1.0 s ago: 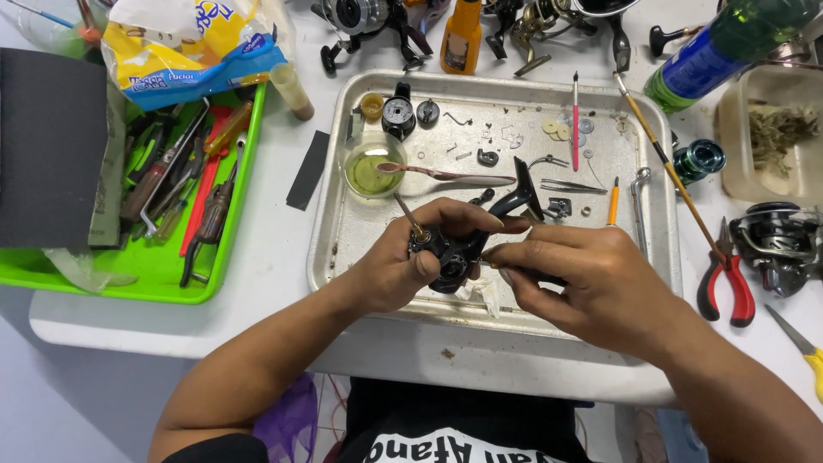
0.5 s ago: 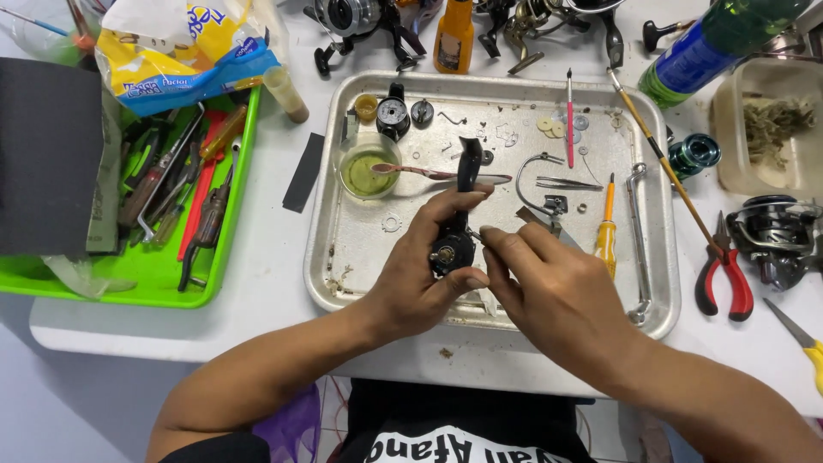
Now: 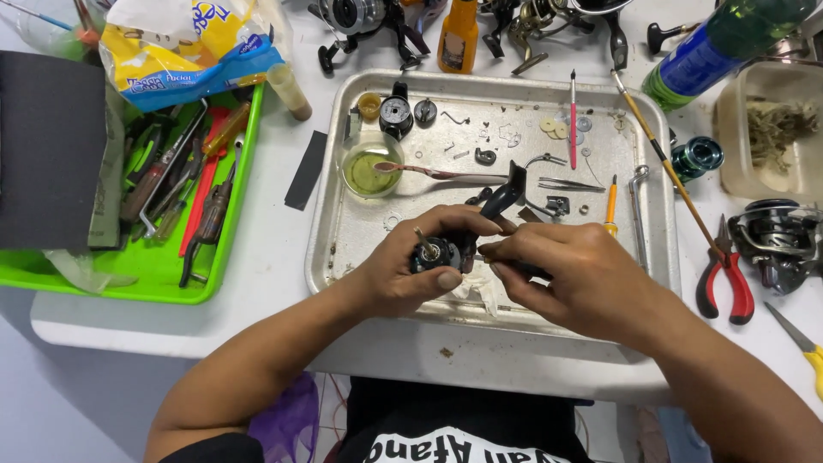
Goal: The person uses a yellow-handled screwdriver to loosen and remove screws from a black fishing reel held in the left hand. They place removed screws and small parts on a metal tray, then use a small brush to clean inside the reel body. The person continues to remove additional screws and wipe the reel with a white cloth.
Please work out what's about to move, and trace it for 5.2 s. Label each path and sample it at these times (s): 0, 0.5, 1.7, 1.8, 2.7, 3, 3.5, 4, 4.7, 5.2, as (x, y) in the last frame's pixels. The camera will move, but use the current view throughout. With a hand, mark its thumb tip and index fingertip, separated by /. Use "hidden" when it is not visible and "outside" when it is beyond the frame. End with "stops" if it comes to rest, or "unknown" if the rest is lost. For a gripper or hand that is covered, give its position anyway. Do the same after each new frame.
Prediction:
black fishing reel body: (446, 250) (456, 238) (420, 206) (432, 217) (432, 230) (423, 217) (444, 244) (449, 253) (454, 262) (457, 254)
small screwdriver with black and yellow handle: (521, 266) (502, 256) (528, 249) (542, 238) (537, 244) (527, 259) (507, 266) (507, 269) (508, 272) (515, 272)
small white cloth: (482, 291) (482, 291) (472, 246) (475, 236) (486, 250) (479, 257) (480, 286) stops
left hand: (454, 273)/(489, 230) (480, 265)/(482, 190) (458, 228)/(463, 189) (473, 247)/(477, 209) (474, 248)/(470, 241) (435, 230)/(463, 184) (459, 300)/(485, 208) (483, 298)/(499, 220) (489, 300)/(507, 234) (496, 292)/(507, 226)
right hand: (496, 273)/(487, 257) (484, 252)/(487, 235) (504, 266)/(497, 243) (517, 251)/(512, 230) (504, 275)/(510, 238) (504, 276)/(512, 260) (488, 273)/(485, 252) (487, 267)/(489, 253) (491, 274)/(490, 259) (504, 272)/(502, 257)

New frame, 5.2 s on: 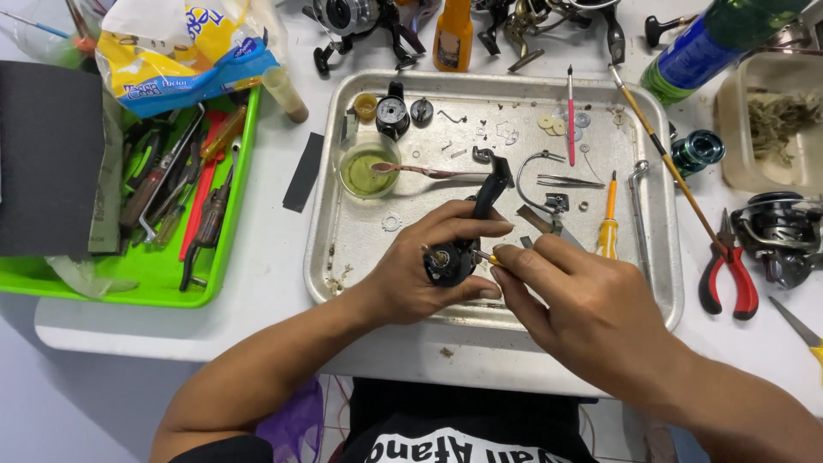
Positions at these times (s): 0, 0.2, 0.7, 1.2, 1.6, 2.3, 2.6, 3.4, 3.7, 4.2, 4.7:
black fishing reel body: (454, 256) (453, 256) (452, 263) (456, 268) (454, 272) (456, 262) (452, 275) (437, 249) (440, 258) stops
left hand: (493, 293)/(503, 226) (487, 298)/(501, 233) (490, 306)/(512, 241) (496, 309)/(515, 245) (486, 330)/(516, 240) (486, 303)/(495, 210) (469, 323)/(510, 239) (472, 274)/(492, 194) (476, 276)/(499, 211) stops
right hand: (501, 273)/(499, 258) (493, 276)/(492, 261) (494, 276)/(490, 265) (497, 279)/(495, 271) (494, 283)/(496, 276) (486, 280)/(490, 265) (494, 284)/(490, 276) (497, 279)/(498, 254) (489, 280)/(487, 259) stops

